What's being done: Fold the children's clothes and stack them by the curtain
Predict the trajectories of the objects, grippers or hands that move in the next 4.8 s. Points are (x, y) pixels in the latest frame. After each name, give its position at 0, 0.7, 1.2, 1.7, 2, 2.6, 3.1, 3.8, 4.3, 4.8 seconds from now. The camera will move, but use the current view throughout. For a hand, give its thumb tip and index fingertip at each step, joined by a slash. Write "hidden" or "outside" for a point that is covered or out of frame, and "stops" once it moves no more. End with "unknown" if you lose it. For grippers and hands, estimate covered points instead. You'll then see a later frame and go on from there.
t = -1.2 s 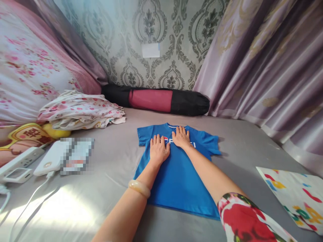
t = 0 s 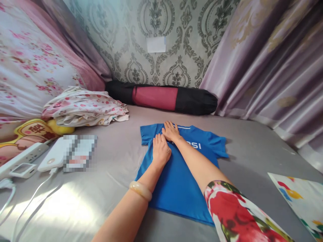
blue Pepsi children's T-shirt: (181, 167) (181, 167) (181, 167) (181, 167) (182, 169) (186, 169) (190, 172) (180, 166) stops
left hand: (165, 146)/(162, 135) (169, 143)/(164, 142) (159, 162)/(159, 150) (145, 172)/(137, 161) (144, 186)/(133, 188) (141, 188)/(126, 189) (196, 163)/(186, 162) (227, 146)/(220, 143) (219, 138)/(218, 140) (199, 129)/(200, 129)
right hand: (163, 128)/(164, 123) (183, 168)/(181, 154) (209, 219)/(200, 192) (236, 204)/(226, 204) (228, 192)/(237, 211) (234, 215)/(253, 235) (236, 214)/(253, 239) (230, 208)/(226, 207) (227, 212)/(222, 199) (225, 211)/(217, 190)

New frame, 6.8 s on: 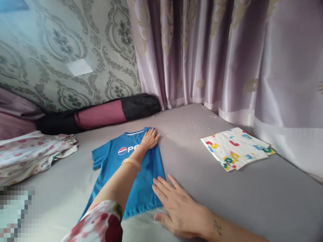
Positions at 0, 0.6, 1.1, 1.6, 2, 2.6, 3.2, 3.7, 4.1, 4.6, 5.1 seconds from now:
left hand: (159, 135)/(156, 130) (142, 134)/(137, 133) (143, 133)/(143, 131) (152, 139)/(155, 137) (147, 144)/(147, 139) (136, 153)/(134, 146) (135, 153)/(135, 146) (135, 153)/(134, 146) stops

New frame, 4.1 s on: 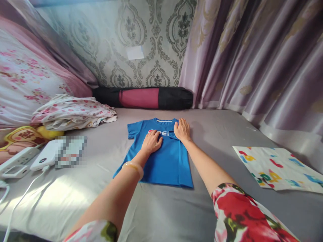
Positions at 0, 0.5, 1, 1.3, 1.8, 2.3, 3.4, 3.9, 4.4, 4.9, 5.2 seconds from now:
blue Pepsi children's T-shirt: (161, 152) (161, 152) (161, 152) (161, 152) (161, 152) (161, 152) (155, 151) (156, 147) (157, 149) (164, 151) (165, 151)
left hand: (162, 138)/(161, 133) (162, 138)/(161, 134) (161, 138)/(161, 133) (161, 138)/(161, 133) (162, 138)/(161, 133) (162, 138)/(161, 133) (126, 161)/(125, 160) (128, 156)/(125, 161) (126, 161)/(127, 161) (146, 164)/(144, 163) (136, 160)/(141, 160)
right hand: (176, 123)/(179, 119) (172, 127)/(179, 123) (173, 125)/(179, 121) (171, 126)/(179, 123) (170, 128)/(179, 123) (170, 128)/(179, 123) (141, 126)/(141, 127) (128, 129)/(128, 127) (149, 120)/(148, 118) (159, 124)/(159, 122) (164, 126)/(163, 123)

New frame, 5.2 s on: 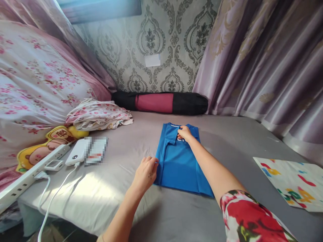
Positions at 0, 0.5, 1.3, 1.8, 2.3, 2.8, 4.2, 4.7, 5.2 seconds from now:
left hand: (156, 164)/(160, 164) (163, 171)/(164, 161) (164, 173)/(165, 163) (161, 169)/(163, 165) (158, 170)/(163, 167) (152, 170)/(159, 165) (159, 171)/(162, 166) (159, 171)/(162, 166) (162, 174)/(165, 165)
right hand: (178, 131)/(178, 128) (157, 132)/(161, 127) (164, 138)/(168, 133) (164, 137)/(168, 133) (163, 138)/(168, 132) (165, 133)/(167, 128) (168, 134)/(166, 130) (161, 129)/(161, 132) (159, 129)/(162, 125)

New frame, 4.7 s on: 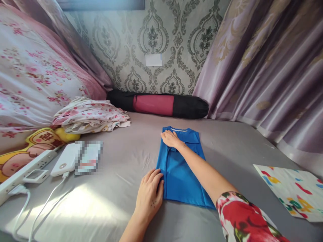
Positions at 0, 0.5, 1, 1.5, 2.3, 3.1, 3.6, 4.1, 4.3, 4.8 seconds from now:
blue Pepsi children's T-shirt: (183, 163) (182, 161) (182, 161) (182, 161) (182, 161) (183, 160) (183, 162) (182, 156) stops
left hand: (161, 181)/(165, 175) (165, 185)/(168, 175) (169, 189)/(170, 174) (163, 185)/(164, 171) (175, 196)/(173, 181) (167, 187)/(168, 187) (154, 193)/(161, 186) (160, 167)/(159, 168) (159, 165)/(159, 165) (160, 166)/(156, 166)
right hand: (161, 134)/(162, 136) (159, 133)/(162, 128) (160, 139)/(164, 133) (187, 149)/(187, 141) (199, 190)/(196, 173) (204, 205)/(199, 193) (219, 202)/(201, 194) (209, 175)/(205, 173) (208, 173)/(205, 171) (208, 175)/(208, 173)

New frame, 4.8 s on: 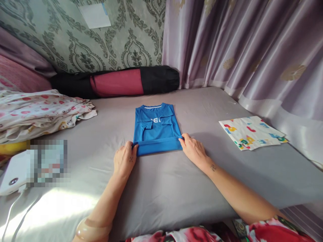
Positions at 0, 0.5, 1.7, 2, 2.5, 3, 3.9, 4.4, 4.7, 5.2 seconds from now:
blue Pepsi children's T-shirt: (157, 129) (157, 128) (157, 128) (157, 128) (157, 128) (157, 128) (157, 127) (157, 129) (158, 134) (160, 143)
left hand: (136, 146)/(133, 147) (152, 152)/(155, 145) (154, 153)/(154, 142) (149, 150)/(152, 141) (148, 150)/(147, 140) (151, 154)/(152, 151) (146, 150)/(151, 146) (132, 152)/(143, 141) (128, 159)/(143, 149) (133, 154)/(136, 155)
right hand: (181, 140)/(183, 139) (169, 151)/(164, 140) (166, 157)/(161, 145) (169, 153)/(164, 142) (172, 151)/(170, 138) (173, 149)/(169, 138) (178, 144)/(167, 139) (184, 143)/(170, 138) (189, 150)/(173, 146) (187, 148)/(182, 147)

